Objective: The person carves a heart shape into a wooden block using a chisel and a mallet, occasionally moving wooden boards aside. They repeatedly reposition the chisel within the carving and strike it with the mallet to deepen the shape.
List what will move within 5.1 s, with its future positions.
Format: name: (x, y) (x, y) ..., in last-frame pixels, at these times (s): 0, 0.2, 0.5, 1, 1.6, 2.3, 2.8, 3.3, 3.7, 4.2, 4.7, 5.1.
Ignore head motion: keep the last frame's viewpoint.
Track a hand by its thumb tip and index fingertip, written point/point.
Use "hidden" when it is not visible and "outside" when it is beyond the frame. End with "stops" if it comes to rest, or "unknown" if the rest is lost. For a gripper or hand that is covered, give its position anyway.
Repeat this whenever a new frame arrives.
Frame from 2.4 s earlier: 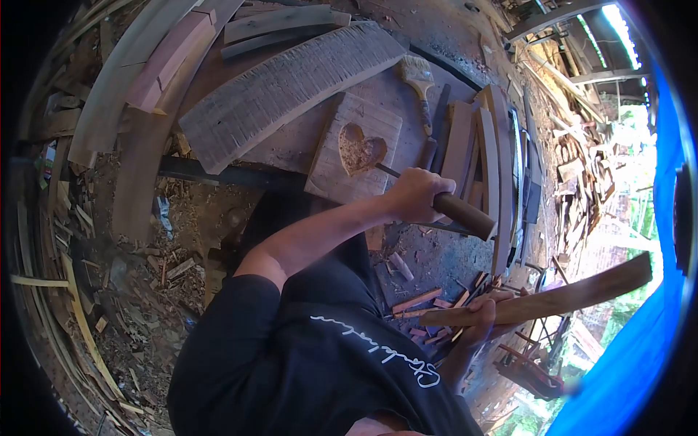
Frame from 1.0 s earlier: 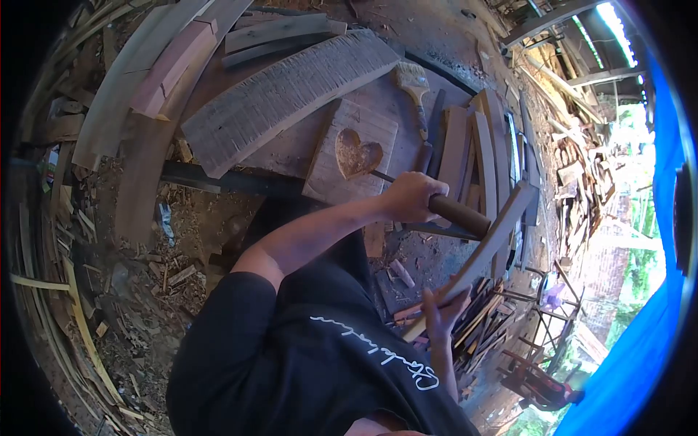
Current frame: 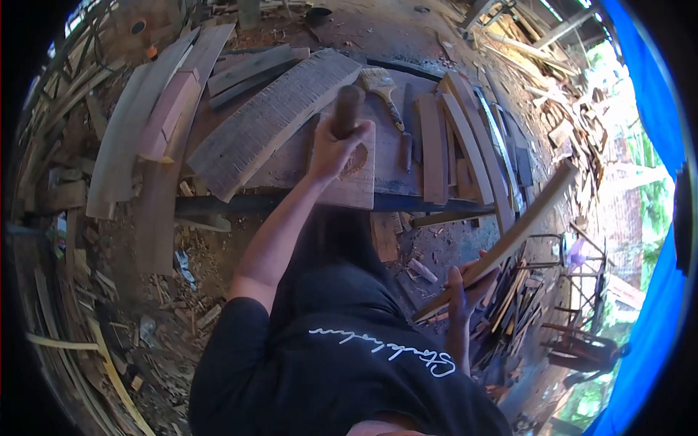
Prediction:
chisel with round wooden handle: (346, 120) (314, 145) (299, 160) (300, 190) (316, 150) (409, 211) (409, 203) (410, 201) (410, 193) stops
long curved wooden slat (makeshift mallet): (505, 246) (484, 238) (468, 239) (434, 226) (419, 215) (461, 211) (487, 218) (537, 251) (550, 256) (478, 223) (536, 257) (525, 281)
left hand: (371, 126)/(362, 130) (349, 140)/(334, 150) (327, 146)/(319, 157) (329, 172)/(320, 180) (344, 146)/(333, 149) (414, 221)/(412, 205) (417, 217)/(412, 201) (415, 213)/(411, 198) (414, 205)/(412, 191) stops
right hand: (455, 269)/(485, 254) (435, 275)/(460, 266) (427, 282)/(455, 266) (412, 264)/(438, 243) (407, 242)/(426, 223) (428, 245)/(449, 232) (443, 250)/(467, 228) (475, 256)/(504, 237) (491, 257)/(512, 247) (437, 267)/(456, 252) (476, 252)/(498, 243) (465, 266)/(494, 248)

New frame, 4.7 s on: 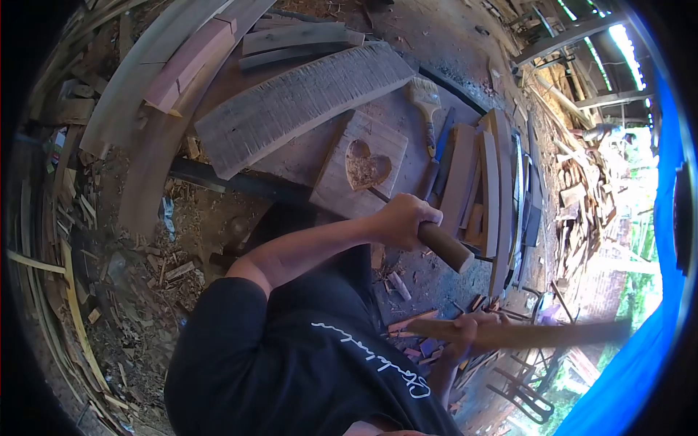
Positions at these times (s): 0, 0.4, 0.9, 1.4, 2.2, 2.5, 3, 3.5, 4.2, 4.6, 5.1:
chisel with round wooden handle: (425, 231) (424, 235) (424, 237) (416, 231) (325, 189) (331, 192) (322, 184) (316, 182) (311, 185) (314, 187) (316, 187)
long curved wooden slat (makeshift mallet): (518, 336) (500, 353) (476, 281) (506, 344) (401, 254) (405, 193) (405, 170) stops
left hand: (429, 245)/(426, 230) (425, 247)/(426, 234) (423, 247)/(427, 238) (420, 240)/(423, 229) (326, 198)/(320, 185) (333, 203)/(322, 188) (328, 199)/(313, 191) (325, 198)/(310, 190) (320, 199)/(308, 191) (325, 200)/(308, 193) (326, 200)/(310, 194)
right hand: (468, 317)/(490, 313) (452, 326)/(485, 316) (427, 305)/(453, 295) (455, 314)/(477, 315) (395, 286)/(420, 270) (409, 219)/(439, 205) (431, 215)/(449, 203) (527, 249)/(531, 251) (521, 233)/(513, 244) (522, 233)/(512, 243) (531, 234)/(531, 236)

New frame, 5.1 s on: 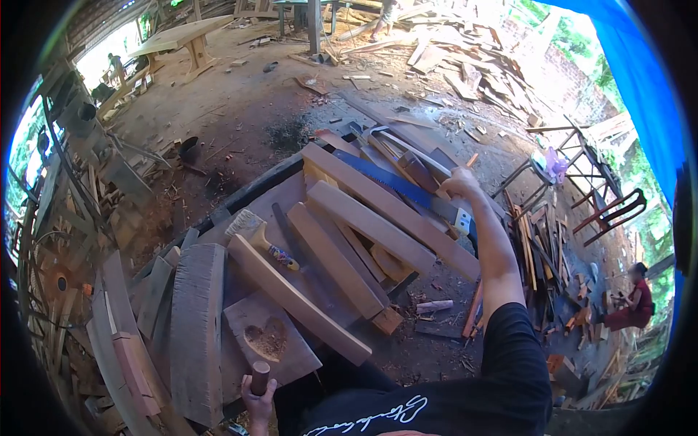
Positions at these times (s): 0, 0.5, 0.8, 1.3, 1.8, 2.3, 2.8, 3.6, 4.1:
chisel with round wooden handle: (260, 381) (257, 381) (248, 378) (248, 375) (247, 374) (249, 375) (248, 376) (244, 374) (252, 381)
long thin metal tool: (420, 155) (488, 150) (548, 268) (434, 371) (491, 353) (500, 342) (436, 363) (502, 341) hidden
left hand: (273, 382)/(262, 388) (272, 381)/(261, 385) (266, 378)/(258, 375) (265, 377)/(258, 379) (266, 376)/(257, 377) (267, 376)/(259, 380) (266, 376)/(258, 382) (263, 375)/(255, 375) (269, 377)/(263, 376)
right hand: (445, 189)/(450, 186) (484, 199)/(492, 205) (526, 282)/(524, 289) (433, 367)/(435, 371) (475, 360)/(473, 361) (500, 350)/(493, 355) (443, 358)/(441, 361) (516, 320)/(512, 318) (474, 325)/(471, 324)

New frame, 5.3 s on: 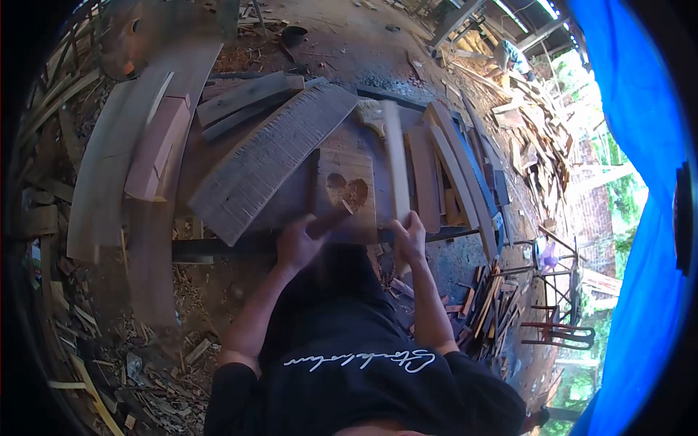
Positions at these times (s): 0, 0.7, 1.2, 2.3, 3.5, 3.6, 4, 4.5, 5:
chisel with round wooden handle: (324, 223) (418, 244) (424, 227) (426, 210) (419, 203) (420, 203) (427, 211) stops
long curved wooden slat (makeshift mallet): (399, 183) (467, 248) (475, 239) (506, 246) (520, 260) (536, 270) (518, 268) (521, 266) (534, 267)
left hand: (327, 231)/(316, 225) (422, 250)/(423, 240) (429, 235)/(429, 224) (443, 218)/(434, 200) (430, 211)/(425, 200) (431, 212)/(426, 200) (437, 220)/(432, 208) stops
right hand: (392, 223)/(402, 218) (442, 274)/(451, 269) (447, 266)/(459, 260) (467, 265)/(485, 253) (486, 278)/(504, 262) (489, 277)/(510, 262) (476, 283)/(500, 269) (481, 281)/(502, 269) (495, 278)/(517, 265)

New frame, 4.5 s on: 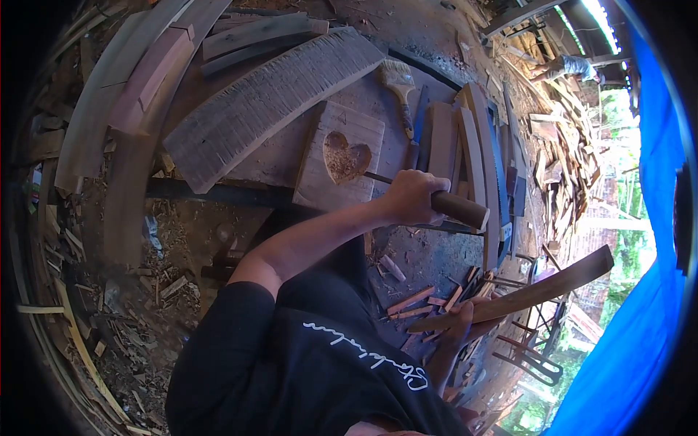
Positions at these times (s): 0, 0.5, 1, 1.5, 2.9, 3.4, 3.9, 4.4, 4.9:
long curved wooden slat (makeshift mallet): (517, 300) (531, 307) (528, 299) (465, 258) (518, 297) (529, 320) (510, 298) (521, 302) (521, 296)
right hand: (468, 302)/(496, 294) (485, 304)/(513, 296) (469, 301)/(492, 296) (436, 294)/(461, 286) (475, 300)/(497, 286) (485, 306)/(516, 292) (464, 304)/(494, 292) (478, 302)/(507, 289) (474, 299)/(506, 286)

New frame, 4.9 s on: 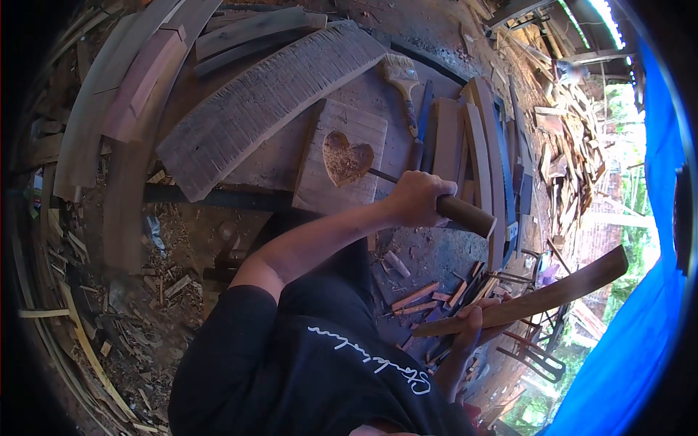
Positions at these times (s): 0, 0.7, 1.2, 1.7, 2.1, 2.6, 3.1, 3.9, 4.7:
chisel with round wooden handle: (438, 203) (435, 200) (434, 213) (434, 207) (426, 209) (422, 228) (424, 216) stops
long curved wooden slat (makeshift mallet): (526, 305) (547, 317) (525, 307) (527, 343) (531, 338) (506, 301) (520, 317) (527, 322) (498, 344)
left hand: (448, 215)/(443, 201) (445, 212)/(440, 199) (442, 223)/(441, 212) (443, 218)/(440, 206) (436, 221)/(433, 209) (426, 238)/(429, 225) (429, 229)/(432, 215) stops
right hand: (478, 307)/(511, 293) (501, 308)/(532, 294) (473, 311)/(507, 298) (482, 323)/(511, 312) (493, 319)/(526, 308) (448, 310)/(483, 298) (463, 317)/(497, 303) (469, 317)/(496, 306) (446, 314)/(473, 305)

